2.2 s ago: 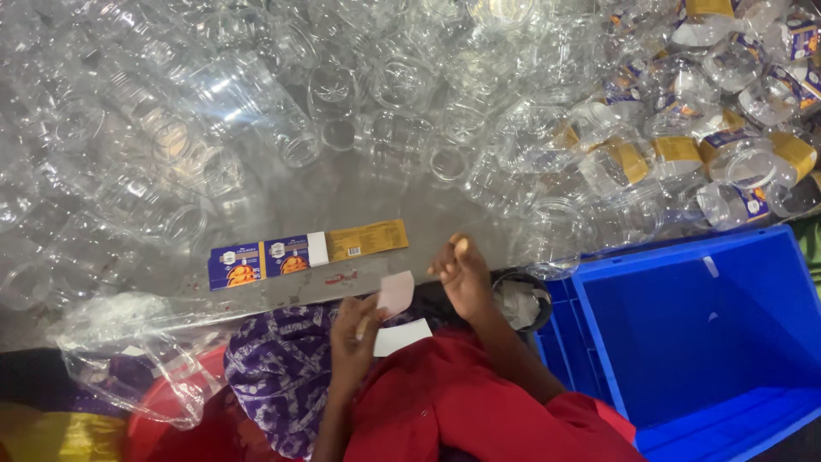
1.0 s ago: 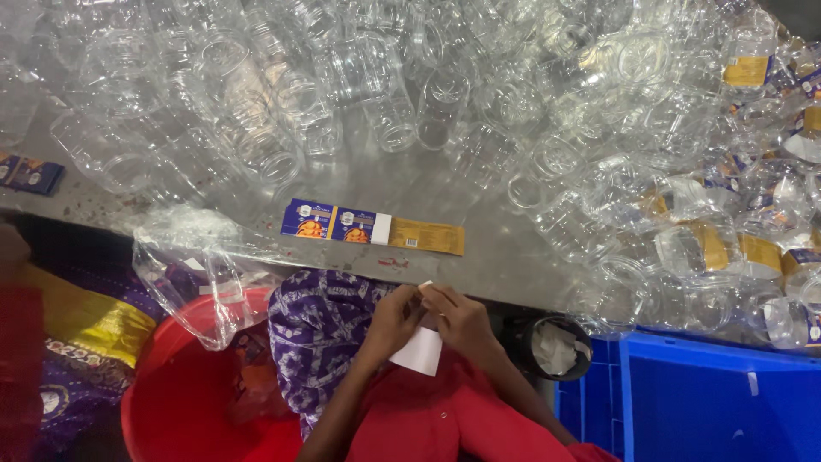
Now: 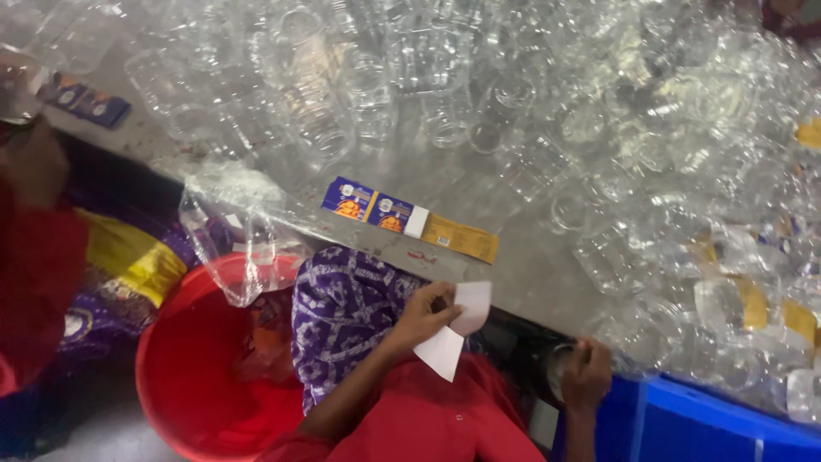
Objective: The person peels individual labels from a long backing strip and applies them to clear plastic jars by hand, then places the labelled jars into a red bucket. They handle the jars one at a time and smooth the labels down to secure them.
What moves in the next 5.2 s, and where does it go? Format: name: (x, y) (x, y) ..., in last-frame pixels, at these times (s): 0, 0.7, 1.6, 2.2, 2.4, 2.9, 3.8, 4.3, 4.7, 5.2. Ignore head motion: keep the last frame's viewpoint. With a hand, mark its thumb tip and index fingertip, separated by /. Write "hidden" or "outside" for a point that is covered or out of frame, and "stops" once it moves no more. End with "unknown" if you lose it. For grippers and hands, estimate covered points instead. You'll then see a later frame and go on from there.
purple and yellow label: (457, 329) (573, 289) (446, 368) (449, 364) (443, 291) (465, 280) (291, 303) (245, 345) hidden hidden
clear plastic jar: (326, 128) (326, 128) (465, 331) (467, 346) (474, 297) (477, 270) (289, 300) (262, 337) hidden hidden
left hand: (459, 309)/(454, 303) (317, 147)/(316, 133) (431, 336)/(431, 300) (424, 355)/(438, 303) (416, 297)/(416, 267) (440, 289)/(434, 255) (242, 268)/(236, 275) (257, 271)/(250, 286) (419, 254)/(419, 254) (478, 257)/(479, 251)
right hand: (583, 343)/(583, 340) (575, 284)/(572, 276) (483, 338)/(483, 332) (465, 326)/(460, 322) (473, 302)/(471, 291) (475, 303)/(468, 295) (515, 284)/(518, 277) (520, 293)/(522, 285) (505, 273)/(507, 268) (504, 271)/(508, 268)

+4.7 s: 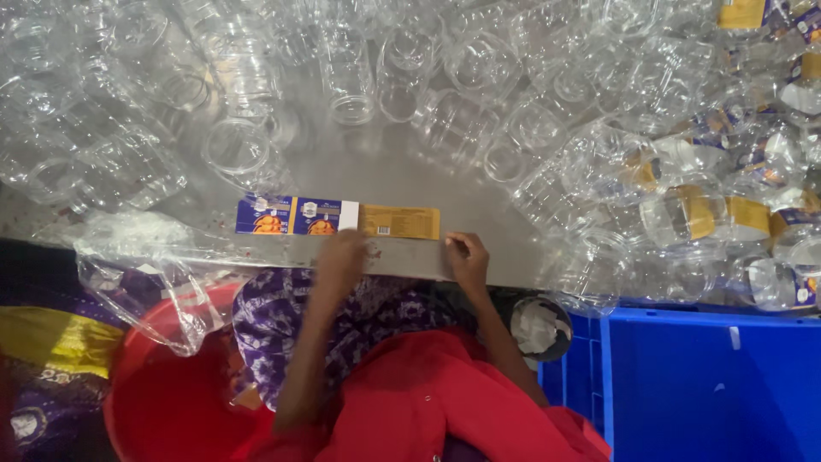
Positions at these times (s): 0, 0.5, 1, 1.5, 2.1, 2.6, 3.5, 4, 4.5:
purple and yellow label: (340, 218) (345, 220) (336, 224) (397, 273) (403, 310) (407, 306) (399, 300) (402, 292) (302, 295)
left hand: (358, 248)/(359, 248) (420, 233)/(420, 226) (420, 221)/(417, 219) (379, 256)/(377, 256) (397, 296)/(397, 292) (405, 293)/(405, 283) (396, 295)/(396, 282) (387, 279)/(386, 277) (205, 278)/(199, 271)
right hand: (450, 241)/(451, 236) (448, 240)/(451, 236) (423, 247)/(432, 227) (423, 235)/(429, 223) (416, 277)/(411, 274) (415, 279)/(406, 271) (411, 281)/(407, 273) (440, 263)/(433, 245) (408, 320)/(410, 307)

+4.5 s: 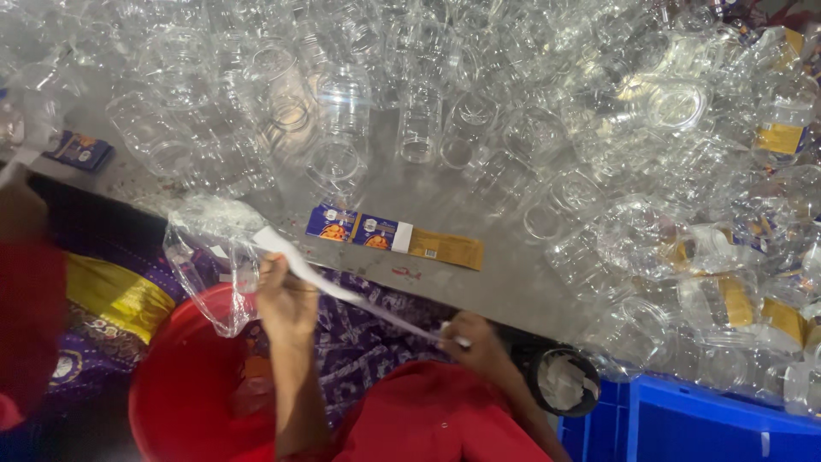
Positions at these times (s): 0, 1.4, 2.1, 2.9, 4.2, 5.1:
purple and yellow label: (353, 298) (461, 340) (517, 324) (764, 412) (517, 300) (445, 383)
clear plastic jar: hidden (630, 336) (630, 336) (637, 330) (442, 305) (442, 377)
left hand: (279, 260)/(277, 254) (458, 326)/(465, 308) (511, 319)/(508, 305) (624, 369)/(631, 332) (442, 298)/(421, 274) (418, 386)/(417, 353)
right hand: (440, 348)/(444, 336) (518, 310)/(510, 308) (522, 354)/(535, 340) (747, 420)/(744, 416) (529, 306)/(528, 302) (464, 348)/(465, 341)

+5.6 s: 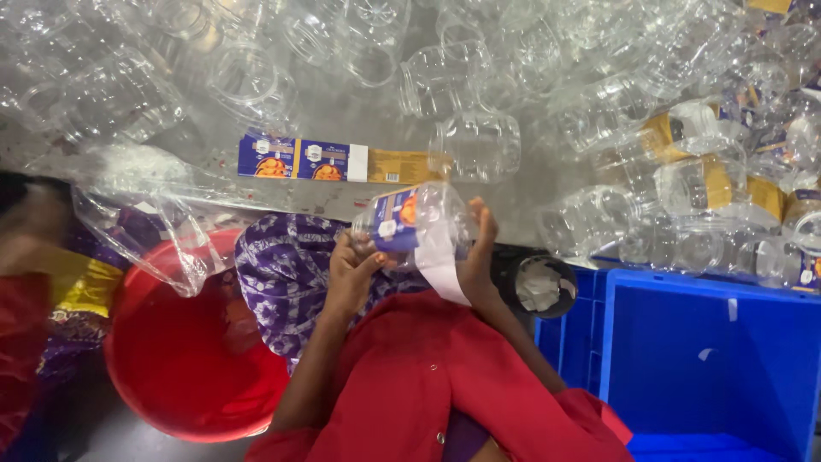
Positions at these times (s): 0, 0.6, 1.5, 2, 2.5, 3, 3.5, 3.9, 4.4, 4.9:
purple and yellow label: (413, 234) (434, 229) (212, 346) (210, 317) hidden hidden hidden hidden hidden hidden
clear plastic jar: (410, 226) (426, 223) (213, 328) (221, 320) hidden hidden hidden hidden hidden hidden
purple and yellow label: hidden (351, 161) (445, 225) (411, 253) (419, 258) (392, 260) (402, 279) (383, 281) (469, 326) (457, 326)
left hand: (386, 253)/(373, 235) (408, 251)/(394, 231) (270, 262)/(245, 262) (410, 256)/(401, 240) (425, 274)/(429, 265) (375, 262)/(368, 263) (365, 249)/(365, 250) (408, 268)/(405, 265) (472, 309)/(468, 299) (473, 295)/(476, 284)
right hand: (442, 246)/(481, 214) (439, 245)/(443, 234) (472, 223)/(494, 189) (435, 253)/(440, 233) (455, 252)/(445, 254) (426, 297)/(433, 282) (478, 340)/(482, 289) (483, 308)/(482, 299) (502, 299)/(503, 296) (490, 294)/(498, 275)

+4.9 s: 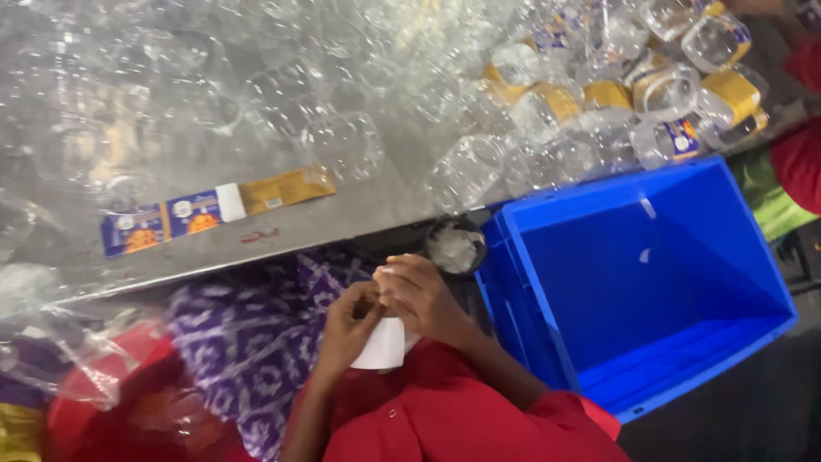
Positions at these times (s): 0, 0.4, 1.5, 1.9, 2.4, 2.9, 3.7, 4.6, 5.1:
purple and yellow label: (382, 341) (389, 334) (389, 296) (375, 271) (364, 262) (404, 254) (423, 216) (335, 340) (354, 335)
clear plastic jar: (344, 149) (344, 149) (344, 149) (344, 149) (344, 149) (344, 149) (340, 293) (343, 317) (343, 328)
left hand: (384, 306)/(383, 295) (390, 299)/(392, 290) (382, 278)/(385, 267) (369, 262)/(367, 258) (356, 254)/(354, 256) (403, 264)/(398, 248) (312, 251)/(312, 257) (335, 317)/(318, 289) (328, 345)/(320, 308)
right hand: (388, 298)/(384, 278) (394, 293)/(391, 277) (508, 237)/(504, 237) (490, 256)/(497, 257) (467, 264)/(469, 257) (424, 242)/(423, 235) (438, 216)/(438, 216) (350, 293)/(355, 276) (374, 299)/(387, 282)

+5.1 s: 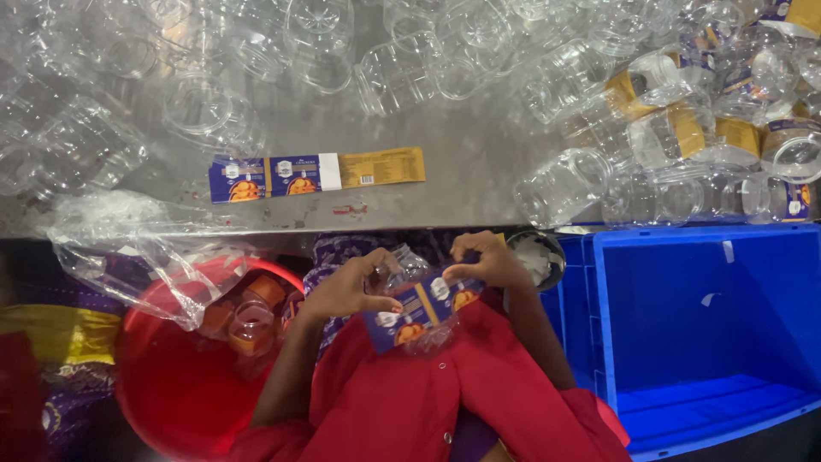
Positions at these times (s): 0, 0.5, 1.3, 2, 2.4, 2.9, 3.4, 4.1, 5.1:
purple and yellow label: (421, 308) (429, 316) (412, 253) (428, 218) (285, 321) hidden hidden hidden hidden
clear plastic jar: (417, 302) (416, 303) (421, 253) (420, 215) (277, 308) hidden hidden hidden hidden
purple and yellow label: hidden hidden hidden hidden (323, 172) (322, 168) (323, 176) (433, 226) (427, 261)
left hand: (398, 312)/(396, 274) (401, 314)/(395, 277) (385, 258)/(383, 231) (407, 243)/(389, 226) (305, 271)/(280, 270) (412, 178)/(407, 157) (387, 176)/(388, 170) (477, 250)/(478, 242) (441, 271)/(444, 263)
right hand: (447, 278)/(462, 265) (458, 280)/(476, 268) (432, 242)/(426, 239) (434, 236)/(432, 222) (449, 217)/(447, 210) (443, 185)/(444, 179) (438, 189)/(440, 184) (415, 200)/(416, 180) (448, 267)/(447, 250)

